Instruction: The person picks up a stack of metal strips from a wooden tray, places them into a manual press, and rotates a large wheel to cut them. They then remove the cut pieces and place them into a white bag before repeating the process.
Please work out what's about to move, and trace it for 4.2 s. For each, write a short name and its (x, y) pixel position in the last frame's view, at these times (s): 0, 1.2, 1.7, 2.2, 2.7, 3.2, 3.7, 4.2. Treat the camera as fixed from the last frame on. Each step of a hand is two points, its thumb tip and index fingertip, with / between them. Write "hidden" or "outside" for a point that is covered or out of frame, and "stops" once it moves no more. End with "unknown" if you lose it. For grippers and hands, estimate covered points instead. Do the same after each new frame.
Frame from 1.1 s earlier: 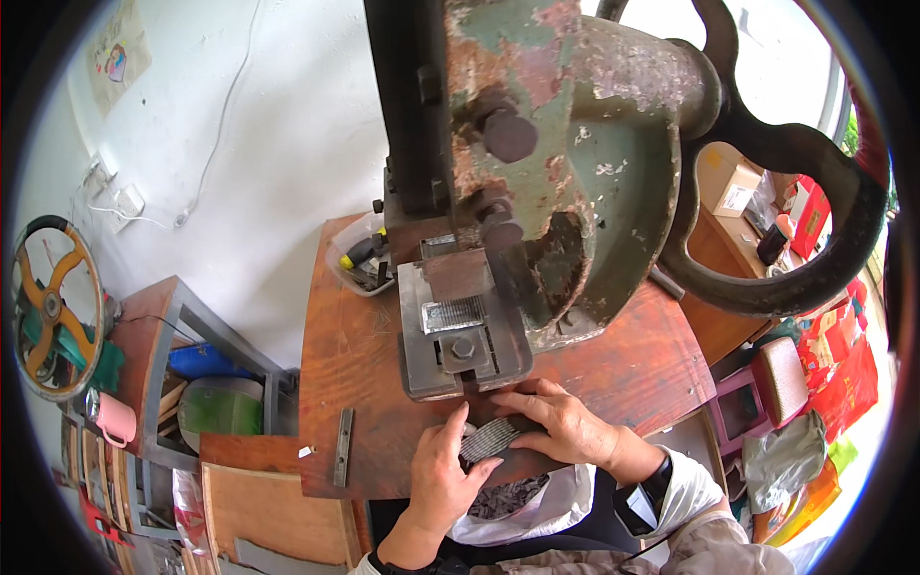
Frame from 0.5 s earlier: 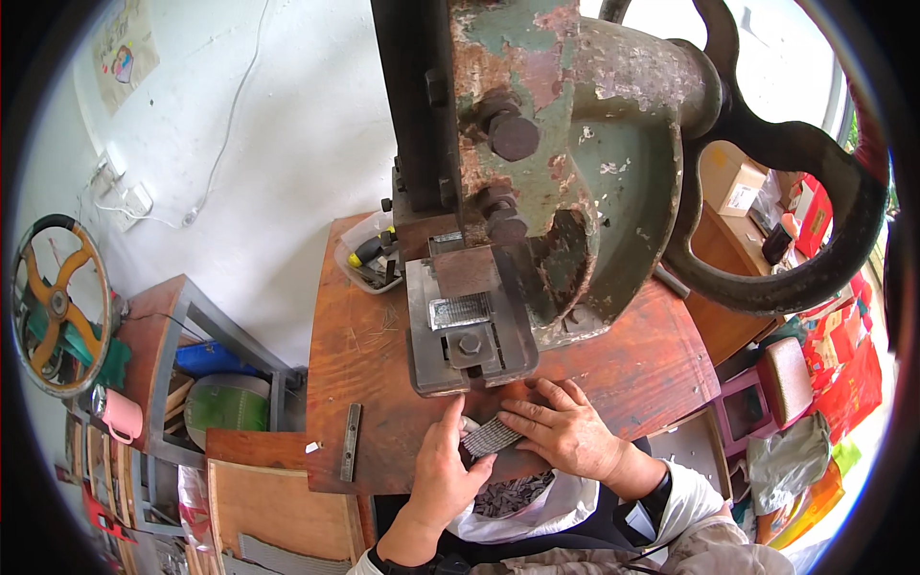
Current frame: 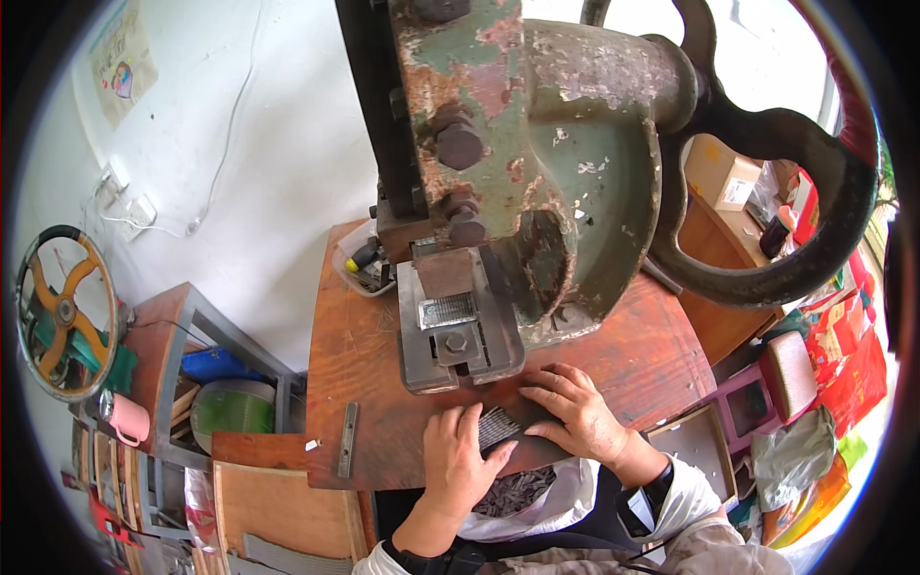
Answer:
stack of grey metal strips: hidden (260, 539) (260, 539) (257, 543) (254, 541) (360, 464) (445, 432) (450, 431)
left hand: (501, 449)/(477, 403) (387, 525)/(386, 521) (263, 548)/(250, 541) (270, 551)/(255, 540) (268, 547)/(252, 533) (367, 485)/(350, 457) (441, 456)/(436, 405) (452, 455)/(437, 416)
right hand: (532, 431)/(529, 388) (570, 406)/(566, 392) (601, 379)/(595, 371) (607, 374)/(601, 365) (600, 382)/(593, 369) (526, 438)/(523, 421) (464, 452)/(456, 393) (472, 442)/(449, 392)

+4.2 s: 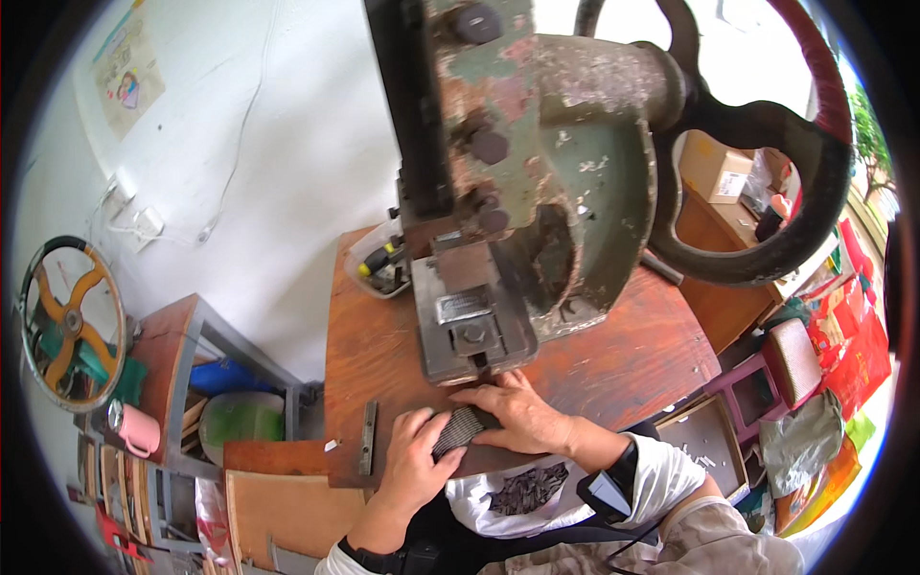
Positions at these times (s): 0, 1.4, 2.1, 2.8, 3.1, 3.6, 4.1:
stack of grey metal strips: (459, 428) (402, 325) (417, 301) (437, 309) (446, 313) (456, 309) (461, 309)
left hand: (462, 453)/(446, 416) (408, 334)/(398, 329) (440, 301)/(415, 299) (453, 297)/(426, 306) (421, 312)/(419, 297) (430, 314)/(428, 291) (432, 315)/(428, 294)
right hand: (481, 439)/(455, 391) (507, 454)/(491, 423) (507, 456)/(492, 427) (508, 457)/(492, 429) (516, 452)/(502, 425) (463, 327)/(483, 295) (471, 328)/(481, 293)

